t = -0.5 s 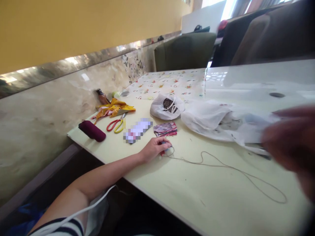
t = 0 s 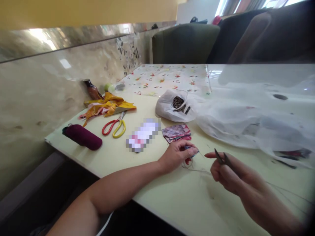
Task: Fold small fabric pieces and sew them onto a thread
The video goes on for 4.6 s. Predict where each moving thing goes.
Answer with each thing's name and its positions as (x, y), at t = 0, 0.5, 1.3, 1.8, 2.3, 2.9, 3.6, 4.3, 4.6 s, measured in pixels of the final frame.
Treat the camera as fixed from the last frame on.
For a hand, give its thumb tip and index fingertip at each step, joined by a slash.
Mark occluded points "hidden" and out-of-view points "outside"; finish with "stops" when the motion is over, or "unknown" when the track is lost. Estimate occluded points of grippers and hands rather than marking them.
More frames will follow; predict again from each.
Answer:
small dark thread snips: (225, 162) (222, 162) (216, 162) (215, 162) (215, 162) (218, 162) (213, 165) (215, 169) (217, 170)
small folded blue patterned fabric piece: (191, 151) (188, 148) (201, 159) (201, 161) (201, 161) (197, 156) (198, 159) (201, 164) (201, 164)
long thread with needle: (202, 171) (205, 172) (277, 183) (279, 184) stops
left hand: (201, 149)/(195, 150) (195, 141)/(191, 143) (207, 155)/(201, 154) (207, 157)/(202, 156) (207, 158)/(203, 157) (206, 161)/(202, 153) (204, 165)/(205, 158) (204, 167)/(209, 165) (204, 167)/(209, 165)

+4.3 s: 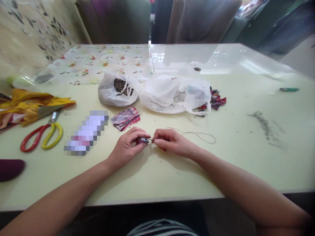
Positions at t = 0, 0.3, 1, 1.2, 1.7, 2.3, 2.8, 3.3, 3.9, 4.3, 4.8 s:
small dark thread snips: (151, 140) (151, 140) (151, 140) (151, 141) (164, 124) (171, 126) stops
small folded blue patterned fabric piece: (144, 140) (144, 140) (143, 140) (144, 140) (144, 136) (145, 137) (144, 136) (221, 94) (214, 106) (209, 114) (209, 114)
long thread with needle: (193, 133) (193, 133) (194, 133) (194, 133) (201, 134) (193, 132) (193, 132) (177, 135) (171, 137) (151, 140) (145, 138)
left hand: (147, 142)/(150, 138) (147, 141)/(150, 138) (147, 142)/(150, 137) (147, 143)/(151, 138) (147, 138)/(148, 131) (150, 140)/(146, 136) (149, 140)/(144, 134) (143, 132)/(140, 128) (136, 127)/(134, 126) (134, 126)/(133, 125) (141, 131)/(140, 129)
right hand: (152, 143)/(157, 146) (152, 144)/(157, 146) (153, 143)/(156, 146) (153, 144)/(157, 147) (162, 127)/(164, 126) (150, 139)/(153, 140) (151, 136)/(155, 137) (223, 94)/(219, 98) (199, 109)/(197, 112) (163, 132)/(161, 134) (160, 136)/(160, 138)

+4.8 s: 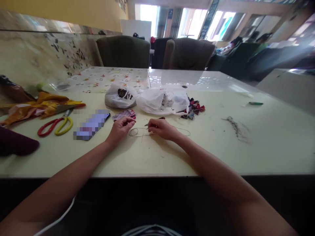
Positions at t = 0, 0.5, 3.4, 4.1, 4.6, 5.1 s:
small dark thread snips: (147, 125) (147, 125) (147, 125) (147, 125) (147, 125) (155, 123)
long thread with needle: (139, 133) (146, 134) (67, 152) (137, 143) (136, 144) (134, 145)
left hand: (135, 122)/(135, 123) (143, 135)/(140, 137) unknown
right hand: (150, 129)/(150, 131) (148, 128)/(148, 130) (211, 98)/(212, 99) (185, 95)/(186, 101) (164, 110)/(167, 115) (161, 121)/(159, 121)

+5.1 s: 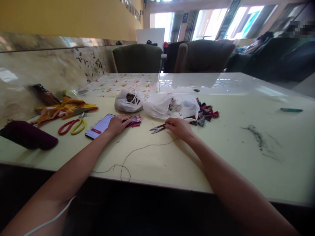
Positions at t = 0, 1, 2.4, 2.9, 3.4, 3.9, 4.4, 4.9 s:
small dark thread snips: (159, 128) (157, 123) stops
long thread with needle: (139, 148) (139, 148) (146, 145) (137, 148) (131, 151) (131, 151) (132, 151) (132, 155)
purple checked fabric square: (134, 119) (134, 119) (150, 123) (147, 125) (147, 133) (144, 128) (149, 126) (152, 122)
left hand: (132, 121)/(132, 121) (132, 121)/(132, 121) (146, 118)/(143, 118) (148, 120)/(145, 122) (152, 126)/(149, 127) (146, 122)/(146, 121) (149, 125)/(151, 124) (121, 120)/(124, 116)
right hand: (167, 126)/(166, 126) (164, 124)/(165, 125) (218, 99)/(215, 106) (154, 122)/(155, 125) (152, 127)/(157, 129) (149, 134)/(146, 135) (153, 126)/(157, 127) (158, 122)/(163, 125)

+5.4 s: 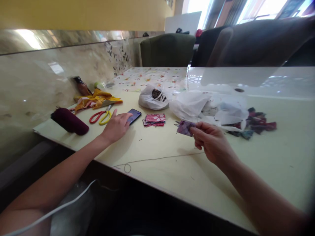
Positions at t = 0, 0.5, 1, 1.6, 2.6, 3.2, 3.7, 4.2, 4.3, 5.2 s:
long thread with needle: (157, 158) (162, 157) (167, 156) (167, 156) (168, 155) (166, 155) stops
purple checked fabric square: (186, 128) (186, 127) (183, 129) (183, 129) (184, 129) (182, 129) (181, 130) (179, 131) (179, 132) (180, 137)
left hand: (134, 124)/(136, 120) (192, 133)/(188, 131) (183, 127)/(178, 127) (182, 126)/(177, 126) (183, 127)/(176, 126) (181, 125)/(175, 125) (181, 125)/(174, 124) (184, 131)/(181, 127) (184, 132)/(181, 128) (184, 134)/(184, 137)
right hand: (189, 128)/(192, 131) (188, 128)/(190, 132) (188, 128)/(189, 131) (189, 126)/(187, 130) (193, 124)/(192, 130) (184, 128)/(184, 129) (186, 127)/(187, 133) (184, 129)/(187, 132) (184, 130)/(187, 133) (186, 134)/(187, 136)

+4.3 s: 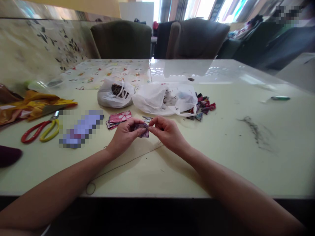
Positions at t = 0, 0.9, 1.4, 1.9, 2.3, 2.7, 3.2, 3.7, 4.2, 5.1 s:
purple checked fabric square: (143, 130) (145, 135) (146, 137) (145, 130) (145, 128) (144, 127) (145, 129) stops
left hand: (147, 129)/(145, 125) (148, 131)/(149, 133) (148, 134)/(147, 137) (147, 128)/(141, 123) (144, 125)/(137, 123) (142, 123)/(137, 124) (142, 125)/(138, 120) (148, 129)/(148, 132) (147, 128)/(146, 130) (149, 129)/(147, 126)

